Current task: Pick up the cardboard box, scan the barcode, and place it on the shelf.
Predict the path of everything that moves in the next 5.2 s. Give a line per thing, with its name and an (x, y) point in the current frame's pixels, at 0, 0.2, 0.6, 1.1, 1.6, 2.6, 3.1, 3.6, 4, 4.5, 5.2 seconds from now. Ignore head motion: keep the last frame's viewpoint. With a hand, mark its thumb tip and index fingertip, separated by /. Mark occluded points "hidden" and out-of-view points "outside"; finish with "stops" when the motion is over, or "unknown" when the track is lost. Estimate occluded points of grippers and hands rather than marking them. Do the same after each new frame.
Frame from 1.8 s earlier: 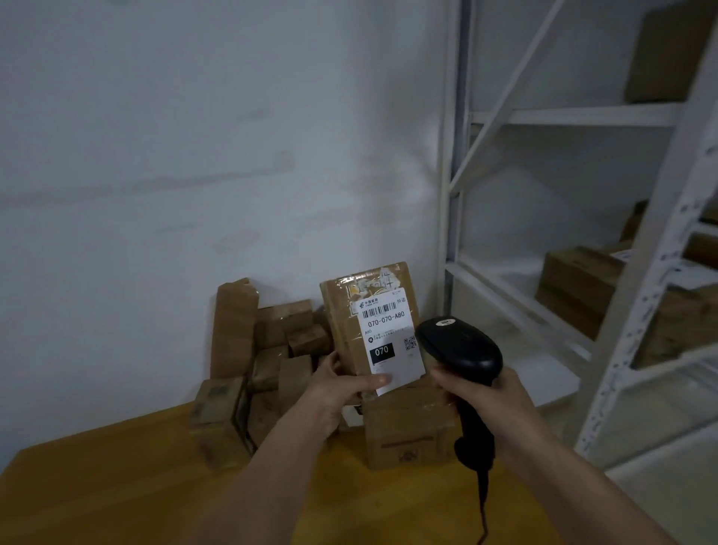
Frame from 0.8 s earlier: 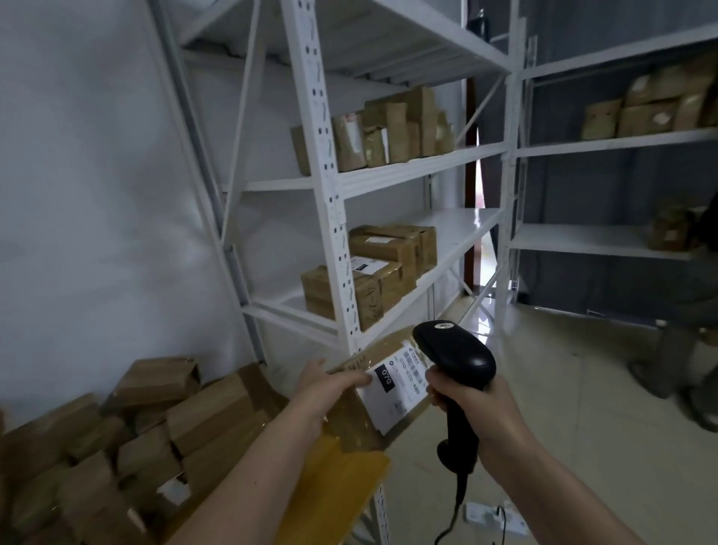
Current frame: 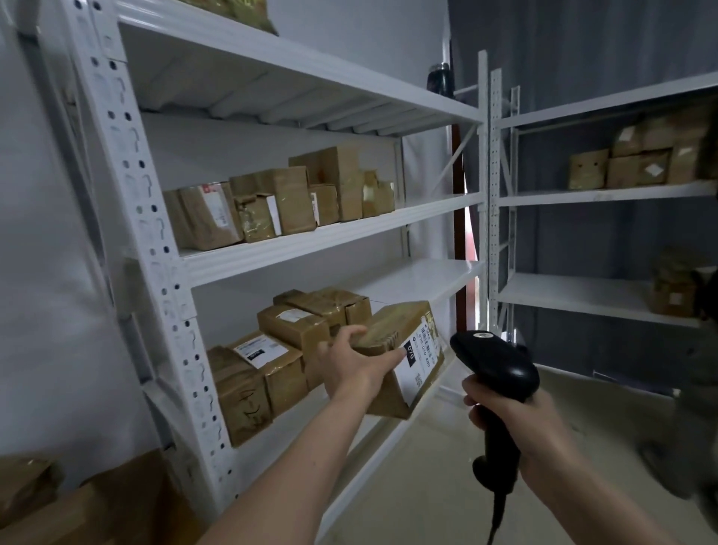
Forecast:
black barcode scanner: (498, 379) (503, 361) (467, 304) (426, 293) (411, 295) (392, 309) (306, 364) (129, 532) outside outside outside
cardboard box labeled 070: (399, 357) (422, 348) (411, 303) (390, 297) (381, 304) (368, 307) stops
left hand: (402, 346)/(369, 328) (431, 340)/(401, 324) (424, 295)/(400, 288) (403, 300)/(388, 293) (395, 321)/(389, 310) (359, 319)/(370, 321) (255, 413)/(260, 407) outside outside outside outside
right hand: (463, 390)/(469, 380) (472, 371)/(477, 362) (445, 309)/(448, 304) (411, 295)/(413, 293) (399, 300)/(400, 301) (384, 316)/(379, 317) (298, 382)/(289, 381) outside outside outside outside

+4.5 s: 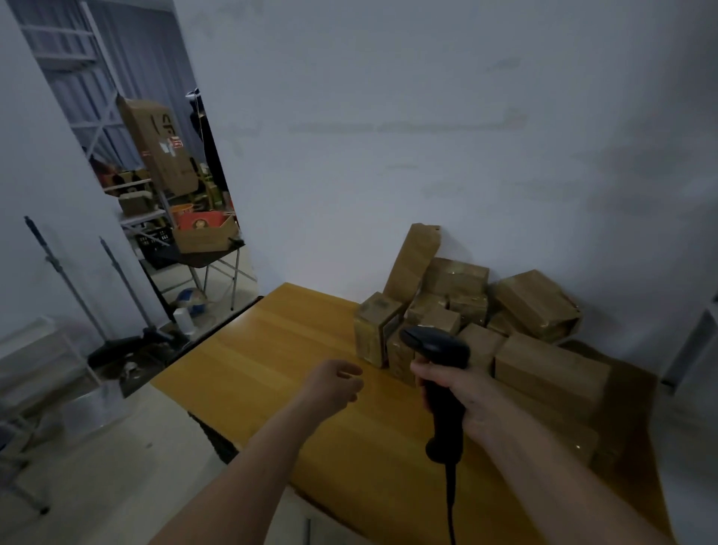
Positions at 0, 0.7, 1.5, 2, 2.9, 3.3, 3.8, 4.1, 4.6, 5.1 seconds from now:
black barcode scanner: (441, 360) (413, 308) (408, 315) (394, 289) (417, 266) (423, 272) (444, 298) (498, 359) hidden hidden
cardboard box labeled 220: (378, 328) (378, 328) (372, 331) (371, 307) (402, 259) (417, 259) (447, 289) (489, 333) outside hidden
left hand: (361, 378)/(358, 371) (363, 335)/(343, 317) (373, 325)/(357, 299) (352, 262)/(354, 279) (388, 268)/(376, 244) (403, 266)/(395, 242) (430, 281)/(428, 275) (462, 330)/(462, 316) outside unknown
right hand: (407, 373)/(412, 370) (389, 315)/(393, 317) (387, 314)/(396, 317) (369, 291)/(383, 292) (394, 269)/(398, 271) (400, 276)/(402, 274) (417, 296)/(432, 295) (460, 349)/(478, 352) unknown

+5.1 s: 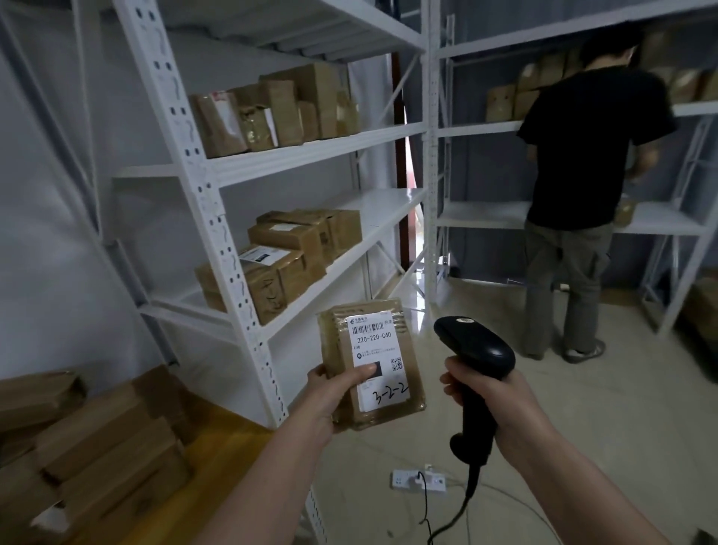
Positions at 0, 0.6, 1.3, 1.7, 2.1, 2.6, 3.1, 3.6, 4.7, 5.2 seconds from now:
black barcode scanner: (478, 360) (440, 256) (430, 218) (418, 199) (393, 194) (386, 198) (381, 208) (318, 264) (109, 381) (31, 405)
cardboard box labeled 220: (372, 363) (393, 277) (396, 222) (381, 202) (362, 215) (346, 222) (345, 219) (345, 219) hidden hidden
left hand: (375, 368)/(345, 365) (394, 266)/(374, 272) (403, 225)/(376, 214) (396, 197)/(371, 183) (382, 195)/(368, 195) (370, 211)/(351, 203) (361, 218)/(360, 218) (284, 298)/(295, 298) (46, 470)/(28, 482) outside
right hand: (446, 367)/(447, 361) (422, 262)/(427, 257) (417, 218)/(417, 217) (408, 200)/(408, 201) (386, 197)/(384, 199) (379, 200)/(377, 202) (375, 214)/(373, 215) (313, 275)/(309, 276) (91, 406)/(94, 406) (6, 431)/(13, 431)

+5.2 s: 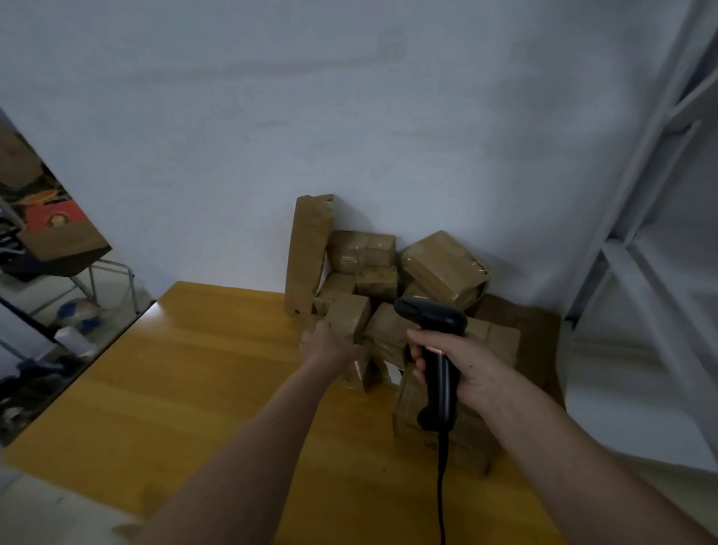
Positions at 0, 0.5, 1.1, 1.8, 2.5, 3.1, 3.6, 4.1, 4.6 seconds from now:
black barcode scanner: (436, 329) (395, 332) (379, 361) (391, 345) (348, 347) (338, 351) (391, 370) outside hidden
flat cardboard box with yellowish label: (349, 335) (344, 333) (314, 372) (324, 345) (322, 301) (328, 284) (353, 301) (408, 460) outside
left hand: (363, 351)/(327, 326) (356, 336)/(323, 315) (300, 327)/(293, 319) (265, 319)/(281, 323) (280, 332)/(290, 311) (282, 317)/(293, 294) (309, 322)/(313, 293) (392, 415)/(401, 363) outside
right hand: (404, 339)/(409, 341) (365, 333)/(371, 338) (348, 357)/(353, 361) (356, 340)/(377, 335) (319, 347)/(332, 335) (303, 355)/(313, 348) (348, 369)/(365, 363) (444, 533)/(465, 533) outside

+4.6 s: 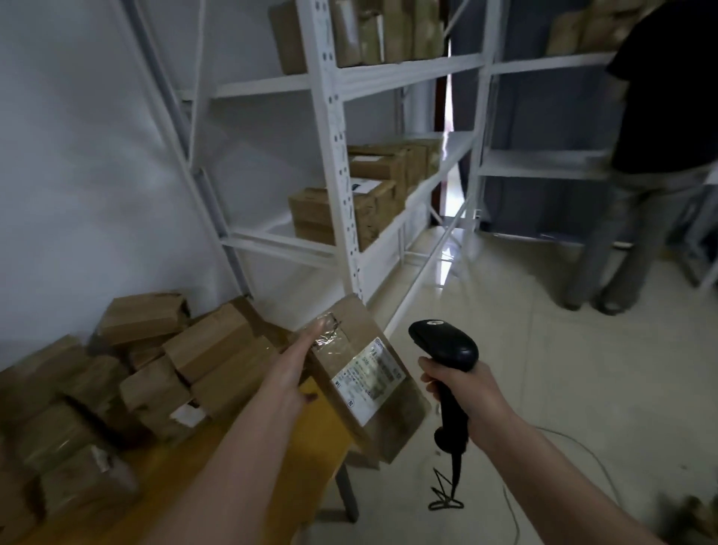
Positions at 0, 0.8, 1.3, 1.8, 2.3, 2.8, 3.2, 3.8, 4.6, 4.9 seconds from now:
black barcode scanner: (447, 356) (621, 250) (592, 221) (545, 161) (516, 146) (483, 123) (456, 125) (457, 130) (444, 191) (446, 229)
flat cardboard box with yellowish label: (361, 379) (525, 261) (525, 224) (497, 161) (479, 144) (457, 124) (436, 136) (433, 135) hidden hidden
left hand: (331, 315)/(310, 334) (506, 243)/(494, 249) (526, 195)/(503, 215) (505, 176)/(477, 175) (484, 148)/(462, 139) (472, 132)/(455, 127) (452, 151)/(444, 142) (440, 145)/(441, 135) (432, 246)/(427, 247) (445, 299)/(436, 302)
right hand: (418, 365)/(423, 367) (593, 253)/(599, 253) (570, 226)/(568, 223) (528, 166)/(529, 166) (500, 149)/(500, 150) (474, 126)/(473, 126) (451, 126)/(446, 131) (452, 134)/(452, 135) (446, 202)/(446, 202) (449, 246)/(452, 243)

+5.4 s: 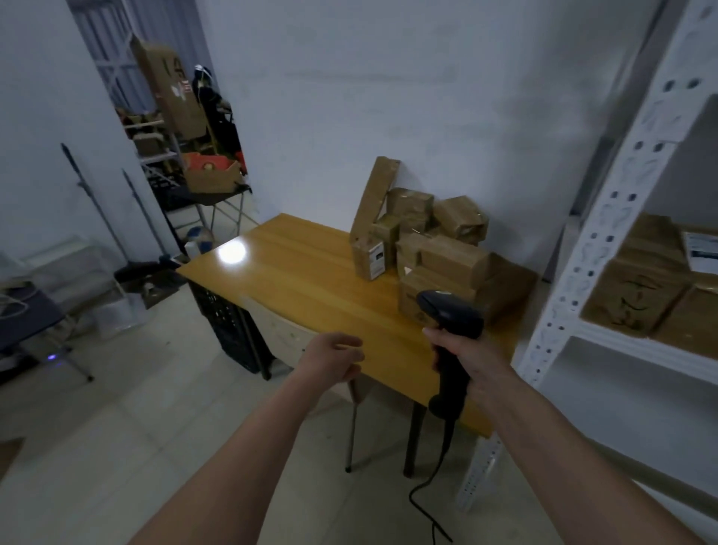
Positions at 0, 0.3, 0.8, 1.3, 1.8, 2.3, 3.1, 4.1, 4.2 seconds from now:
black barcode scanner: (452, 326) (398, 273) (380, 230) (383, 209) (388, 231) (395, 237) (391, 203) (380, 182) (380, 181)
small cardboard box labeled 150: (369, 256) (369, 256) (369, 256) (369, 256) (372, 253) (373, 243) (381, 211) (385, 187) (385, 188)
left hand: (361, 351)/(361, 347) (334, 291)/(333, 290) (335, 247)/(333, 248) (360, 237)/(350, 230) (376, 251)/(360, 237) (359, 234)/(359, 242) (355, 208)/(371, 224) (372, 192)/(375, 181) (372, 192)/(377, 182)
right hand: (418, 333)/(429, 338) (373, 281)/(379, 282) (361, 233)/(366, 236) (366, 206)/(370, 211) (376, 229)/(378, 234) (383, 228)/(387, 238) (367, 203)/(380, 205) (365, 182)/(368, 187) (365, 183)/(368, 187)

